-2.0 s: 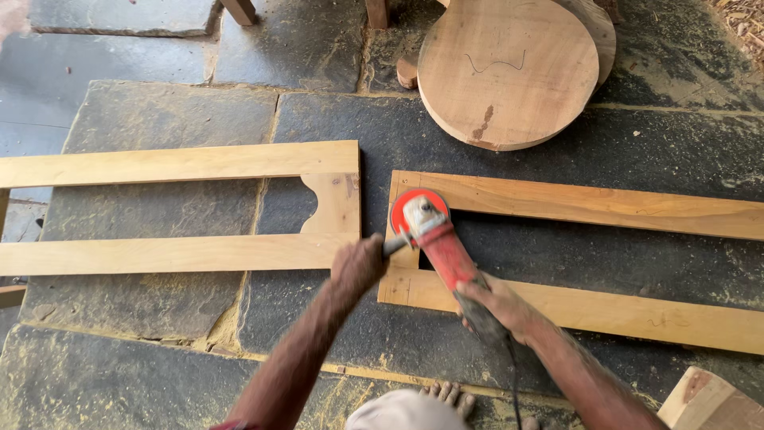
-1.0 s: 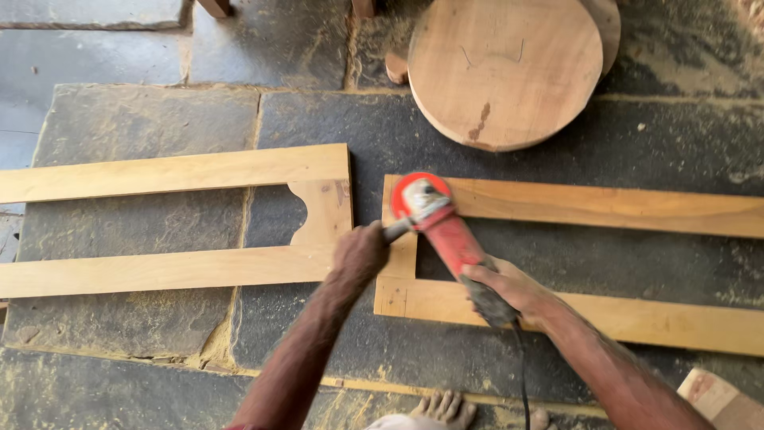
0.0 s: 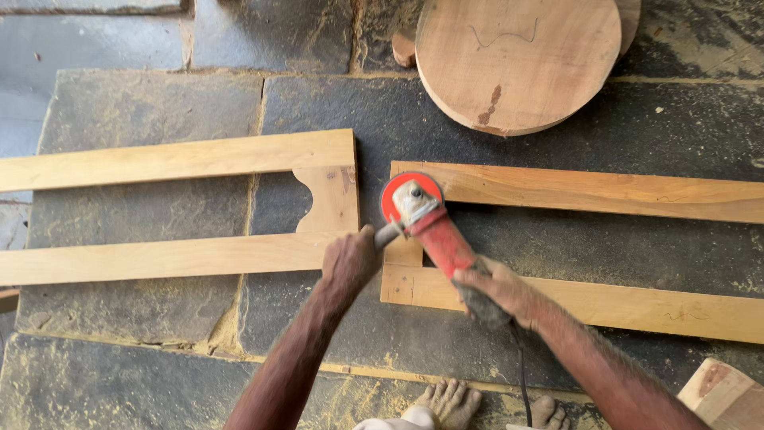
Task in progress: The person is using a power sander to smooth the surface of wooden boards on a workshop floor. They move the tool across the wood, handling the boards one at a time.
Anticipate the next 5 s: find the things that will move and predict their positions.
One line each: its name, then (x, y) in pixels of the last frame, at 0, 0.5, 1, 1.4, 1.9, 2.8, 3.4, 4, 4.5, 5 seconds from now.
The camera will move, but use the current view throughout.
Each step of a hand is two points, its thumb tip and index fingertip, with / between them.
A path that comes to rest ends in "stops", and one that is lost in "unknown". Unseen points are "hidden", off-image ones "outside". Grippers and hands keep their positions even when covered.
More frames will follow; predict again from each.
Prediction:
red angle grinder sander: (443, 241) (457, 332) (457, 319) (457, 272) (446, 240) (425, 225) (449, 235) (455, 253) (472, 230) (454, 238)
left hand: (379, 237)/(368, 244) (389, 323)/(380, 321) (389, 312)/(379, 316) (391, 272)/(383, 274) (381, 244)/(374, 246) (362, 232)/(357, 227) (383, 228)/(375, 232) (388, 257)/(379, 257) (404, 224)/(398, 228) (388, 231)/(384, 232)
right hand: (462, 277)/(458, 276) (473, 372)/(472, 350) (479, 356)/(472, 348) (479, 310)/(478, 320) (463, 273)/(462, 279) (439, 253)/(440, 262) (467, 262)/(465, 269) (475, 285)/(474, 288) (493, 261)/(490, 268) (472, 269)/(472, 277)

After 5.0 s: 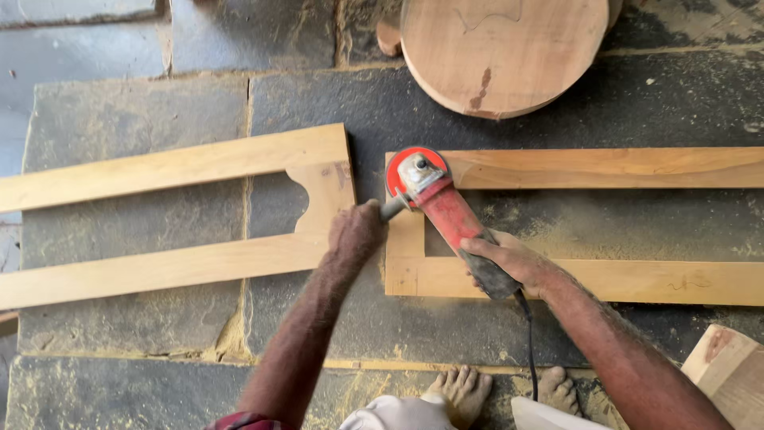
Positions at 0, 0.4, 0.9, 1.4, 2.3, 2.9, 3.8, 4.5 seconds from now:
red angle grinder sander: (449, 215) (456, 320) (452, 339) (440, 258) (470, 336) (483, 337) (461, 351) (447, 249)
left hand: (382, 214)/(378, 216) (388, 322)/(380, 324) (388, 347)/(378, 349) (377, 270)/(370, 276) (399, 335)/(393, 335) (411, 337)/(404, 338) (395, 361)/(388, 356) (384, 260)/(374, 263)
right hand: (469, 243)/(469, 252) (474, 359)/(473, 336) (472, 372)/(469, 350) (466, 292)/(468, 298) (493, 375)/(485, 354) (498, 372)/(493, 351) (488, 388)/(484, 364) (474, 284)/(473, 296)

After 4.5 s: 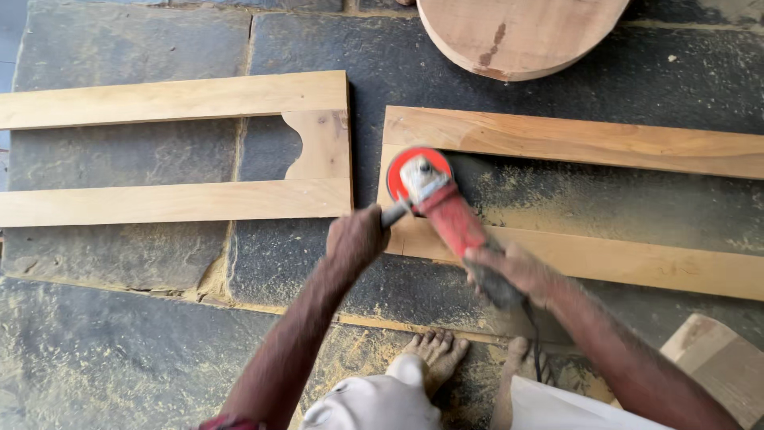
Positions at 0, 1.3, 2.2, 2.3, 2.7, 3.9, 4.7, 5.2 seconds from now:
red angle grinder sander: (451, 221) (485, 320) (529, 323) (581, 330) (522, 315) (618, 209) (535, 188) (501, 176)
left hand: (385, 226)/(375, 228) (414, 315)/(408, 308) (452, 310)/(447, 300) (496, 305)/(491, 299) (444, 295)/(440, 291) (536, 184)/(521, 188) (458, 167)/(452, 170) (436, 164)/(425, 164)
right hand: (476, 258)/(472, 271) (505, 362)/(506, 344) (549, 371)/(539, 333) (596, 379)/(586, 364) (542, 360)/(532, 345) (638, 245)/(619, 260) (548, 215)/(537, 227) (517, 211)/(508, 220)

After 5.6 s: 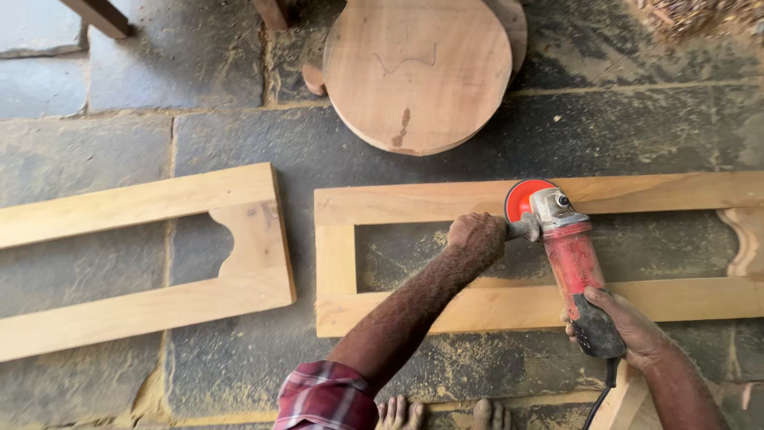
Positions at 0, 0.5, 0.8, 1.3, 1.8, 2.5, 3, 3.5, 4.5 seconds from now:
red angle grinder sander: (572, 260) (376, 278) (472, 270) (391, 267) (404, 357) (376, 365) (427, 364) (390, 360) (374, 279)
left hand: (501, 234)/(494, 236) (312, 284)/(307, 283) (404, 256)/(400, 257) (323, 271)/(320, 275) (338, 361)/(327, 366) (317, 382)/(307, 376) (359, 359)/(352, 362) (326, 372)/(316, 373) (310, 292)/(302, 295)
right hand: (588, 287)/(571, 301) (395, 306)/(396, 307) (491, 301)/(485, 312) (408, 302)/(408, 306) (418, 395)/(415, 374) (397, 406)/(400, 381) (444, 403)/(442, 383) (408, 398)/(408, 374) (392, 309)/(396, 317)

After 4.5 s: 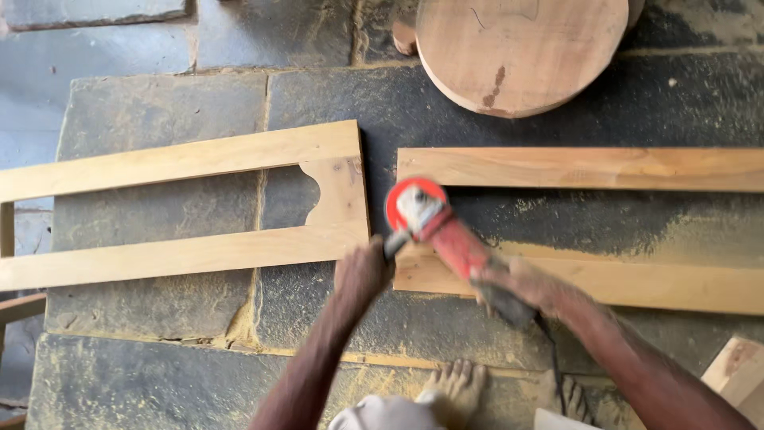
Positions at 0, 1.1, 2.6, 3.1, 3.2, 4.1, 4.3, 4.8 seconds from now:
red angle grinder sander: (455, 245) (480, 332) (510, 350) (745, 390) (727, 386) (677, 366) (571, 353) (720, 363)
long wooden frame with carved end: (633, 226) (633, 226) (633, 226) (633, 226) (633, 226) (633, 226) (633, 226) (660, 210)
left hand: (389, 253)/(381, 256) (411, 325)/(404, 319) (445, 340)/(437, 330) (644, 329)/(630, 325) (637, 334)/(627, 328) (487, 321)/(474, 264) (451, 317)/(430, 265) (489, 295)/(483, 238)
right hand: (477, 275)/(475, 285) (504, 376)/(491, 345) (553, 404)/(523, 363) (749, 428)/(704, 427) outside (684, 413)/(657, 411) (593, 401)/(574, 380) (720, 410)/(688, 407)

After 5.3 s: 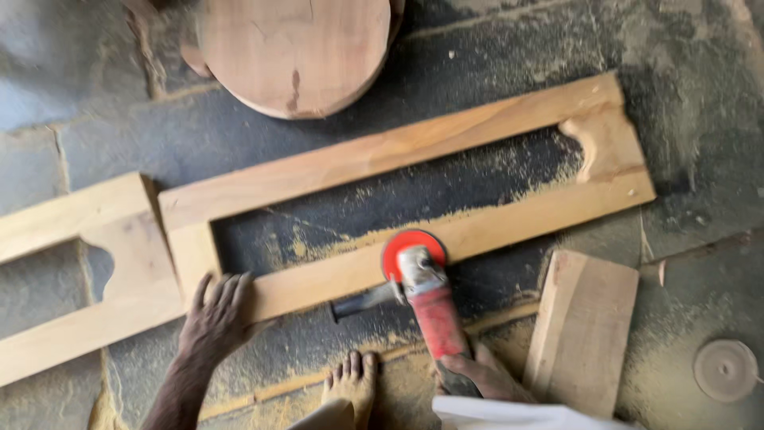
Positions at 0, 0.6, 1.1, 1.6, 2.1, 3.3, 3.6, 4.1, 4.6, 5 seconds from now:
red angle grinder sander: (434, 315) (415, 334) (509, 307) (363, 342) (497, 318) (380, 231) (366, 199) (389, 174) (361, 183) (384, 168)
long wooden frame with carved end: (412, 199) (410, 209) (360, 196) stops
pale long wooden frame: (21, 293) outside outside outside outside outside outside outside outside hidden
left hand: (267, 320)/(248, 268) (263, 339)/(229, 288) (434, 282)/(422, 270) (292, 355)/(285, 357) (409, 316)/(403, 312) (299, 243)/(298, 242) (294, 207)/(289, 207) (318, 178)/(315, 182) (296, 195)/(291, 197) (323, 179)/(313, 178)
right hand: (455, 362)/(445, 353) (426, 371)/(421, 354) (517, 339)/(503, 345) (383, 382)/(373, 356) (511, 350)/(505, 355) (399, 262)/(397, 260) (383, 227)/(387, 238) (408, 196)/(412, 210) (374, 200)/(380, 216) (398, 189)/(400, 203)

